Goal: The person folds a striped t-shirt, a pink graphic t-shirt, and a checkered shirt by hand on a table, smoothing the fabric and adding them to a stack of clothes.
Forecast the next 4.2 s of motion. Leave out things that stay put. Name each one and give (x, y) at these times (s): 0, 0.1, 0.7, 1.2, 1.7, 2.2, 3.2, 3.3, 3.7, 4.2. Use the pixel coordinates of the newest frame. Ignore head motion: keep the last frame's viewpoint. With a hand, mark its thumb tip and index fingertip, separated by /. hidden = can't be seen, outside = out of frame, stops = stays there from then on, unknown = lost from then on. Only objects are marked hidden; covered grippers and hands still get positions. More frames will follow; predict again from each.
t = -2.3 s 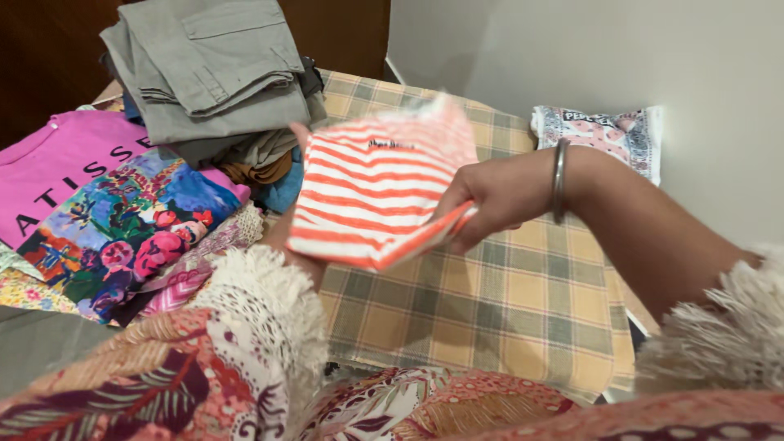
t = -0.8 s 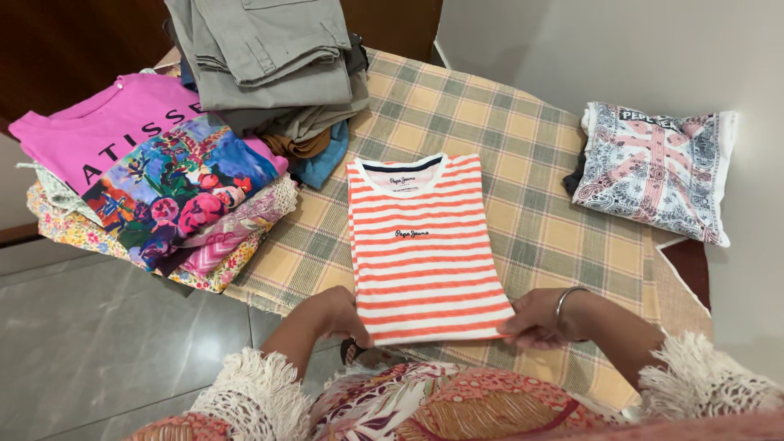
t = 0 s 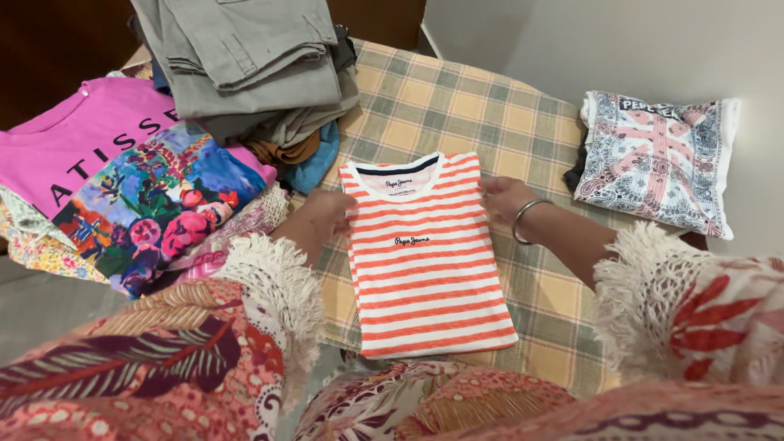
orange and white striped t-shirt: (424, 257) (427, 259) (432, 260) (433, 257) (433, 253) (428, 250) (471, 234) (497, 216) (627, 182) (764, 62)
left hand: (354, 200)/(351, 203) (356, 197)/(353, 200) (377, 182)/(374, 184) (374, 233)/(364, 236) (386, 286)/(369, 286) (371, 293)/(366, 297) (443, 209)/(448, 211) (470, 189)/(475, 190) (601, 134)/(608, 142) (709, 33)/(708, 34)
right hand: (482, 202)/(477, 188) (479, 200)/(475, 185) (480, 190)/(474, 180) (485, 230)/(489, 212) (494, 264)/(497, 264) (498, 268)/(496, 271) (531, 204)/(511, 210) (563, 192)/(537, 197) (741, 163)/(693, 163) outside

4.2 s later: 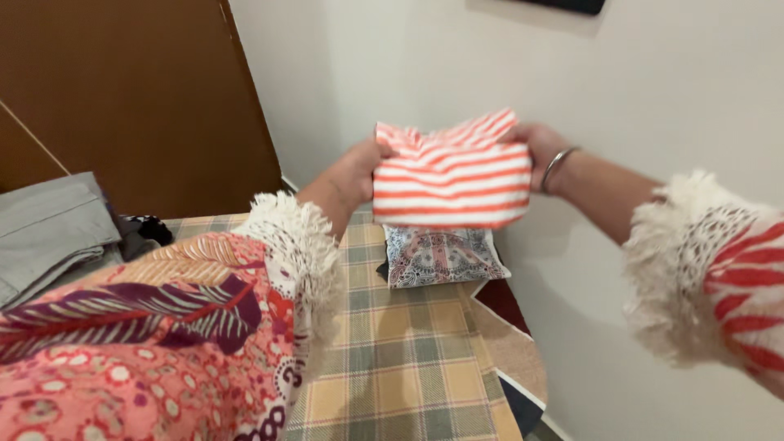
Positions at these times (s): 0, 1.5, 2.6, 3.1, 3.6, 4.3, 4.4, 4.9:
orange and white striped t-shirt: (451, 164) (439, 240) (450, 236) (440, 245) stops
left hand: (392, 162)/(398, 159) (333, 310)/(323, 301) (356, 308)/(356, 315) (279, 326)/(281, 327) outside outside outside outside
right hand: (501, 143)/(489, 144) (461, 215)/(464, 209) (462, 225)/(485, 222) (347, 274)/(359, 258) (106, 361)/(113, 346) (42, 368)/(76, 367) (52, 357)/(79, 366) (37, 378)/(86, 376)

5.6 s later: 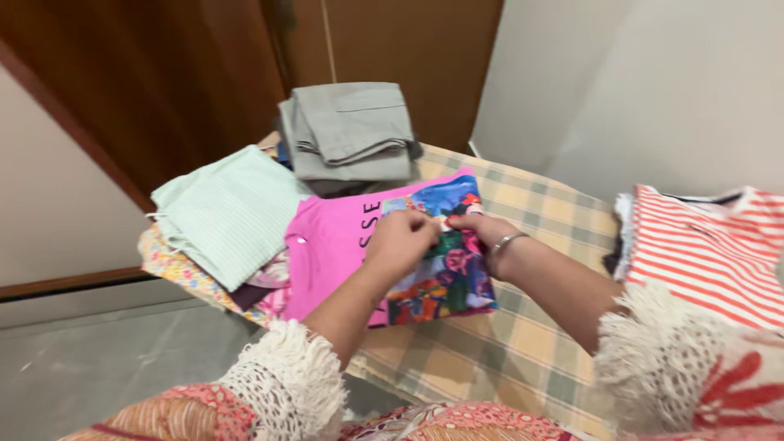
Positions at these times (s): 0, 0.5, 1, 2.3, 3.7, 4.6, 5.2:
pink Matisse graphic t-shirt: (386, 255) (503, 300) (500, 304) (491, 290) (498, 284) (489, 294) (558, 204)
left hand: (436, 229)/(433, 237) (438, 279)/(429, 279) (417, 291)/(388, 280) (487, 293)/(483, 289) (473, 281)/(451, 298) (480, 279)/(484, 294) (447, 138)/(445, 144)
right hand: (451, 223)/(448, 228) (583, 320)/(579, 321) (539, 300)/(547, 284) (486, 279)/(485, 279) (558, 315)/(567, 318) (528, 278)/(526, 283) (696, 178)/(685, 185)

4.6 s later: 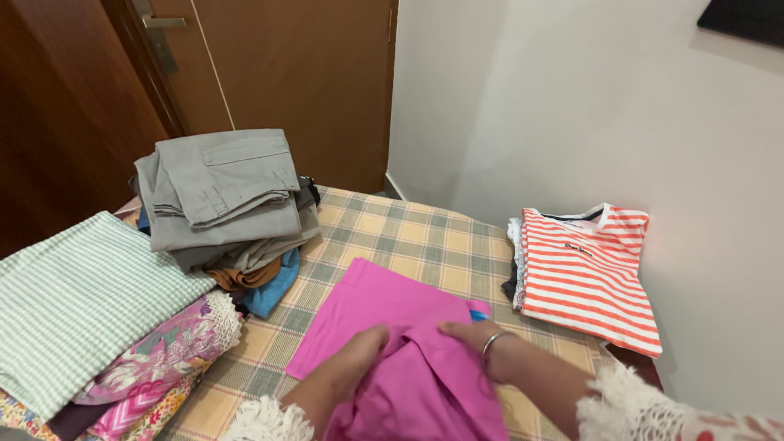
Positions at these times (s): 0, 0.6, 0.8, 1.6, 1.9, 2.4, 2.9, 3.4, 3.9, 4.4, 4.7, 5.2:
pink Matisse graphic t-shirt: (402, 355) (446, 256) (372, 302) (356, 337) (348, 356) (349, 357) (358, 367) (376, 347) (440, 297) (444, 312) (440, 313) (420, 326)
left hand: (392, 338)/(400, 353) (336, 194)/(338, 198) (276, 238)/(264, 240) (404, 406)/(404, 406) outside/(426, 439) (401, 415)/(410, 429) (311, 336)/(267, 345) (304, 308)/(310, 296) (352, 208)/(328, 181) (345, 325)/(345, 328) (338, 326)/(338, 328) (268, 321)/(278, 331)
right hand: (444, 326)/(447, 328) (567, 214)/(559, 221) (446, 346)/(446, 339) (437, 324)/(438, 316) (406, 328)/(408, 315) (422, 308)/(428, 306) (413, 361)/(408, 308) (475, 283)/(470, 283) (527, 405)/(532, 417) (559, 406)/(579, 414) (540, 394)/(554, 410) (563, 376)/(573, 372)

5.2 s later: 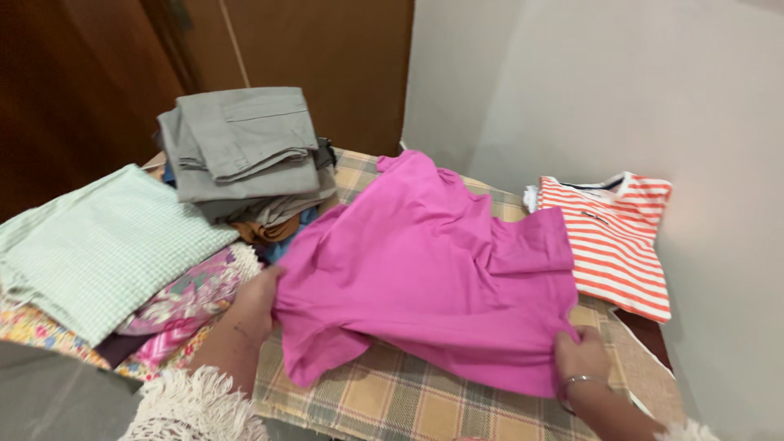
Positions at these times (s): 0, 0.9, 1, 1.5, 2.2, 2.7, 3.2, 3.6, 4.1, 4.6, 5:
pink Matisse graphic t-shirt: (423, 279) (447, 307) (447, 307) (437, 305) (490, 283) (486, 281) (483, 281) (472, 276) (413, 290) (405, 275) (426, 239)
left hand: (276, 265)/(285, 277) (349, 314)/(343, 288) (401, 327)/(398, 297) (496, 411)/(478, 366) (552, 373)/(561, 365) (319, 276)/(315, 280) (306, 291)/(314, 296) (291, 307)/(302, 313) (308, 329)/(313, 329) (295, 322)/(303, 314) (298, 344)/(301, 345)
right hand: (557, 337)/(567, 334) (591, 328)/(602, 329) (583, 298)/(592, 297) (538, 247)/(540, 244) (615, 233)/(627, 224) (456, 315)/(453, 303) (348, 375)/(353, 334) (352, 364)/(343, 357) (348, 223)/(356, 223) (345, 190)/(342, 184) (363, 235)/(364, 227)

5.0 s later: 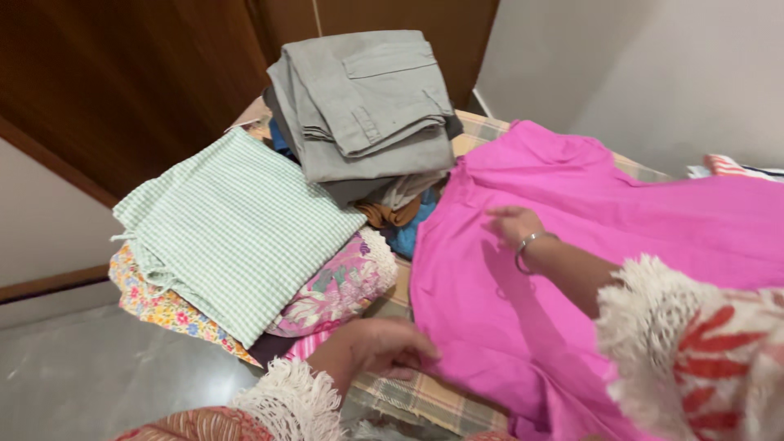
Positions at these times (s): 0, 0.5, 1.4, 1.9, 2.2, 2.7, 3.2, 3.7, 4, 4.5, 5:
pink Matisse graphic t-shirt: (600, 251) (594, 297) (615, 323) (630, 306) (619, 272) (593, 265) (591, 270) (588, 274) (602, 301) (597, 327) (598, 318)
left hand: (438, 349)/(436, 348) (413, 301)/(420, 306) (444, 394)/(420, 399) (444, 303)/(443, 304) (426, 243)/(431, 248) (415, 260)/(393, 241) (407, 301)/(397, 285) (383, 284)/(373, 297) (388, 312)/(364, 318) (373, 346)/(349, 352) (416, 319)/(406, 314)
right hand: (487, 227)/(485, 216) (633, 340)/(633, 336) outside outside outside (763, 363)/(758, 371) (736, 399)/(737, 405) (748, 404)/(754, 416) outside outside (678, 393)/(671, 388)

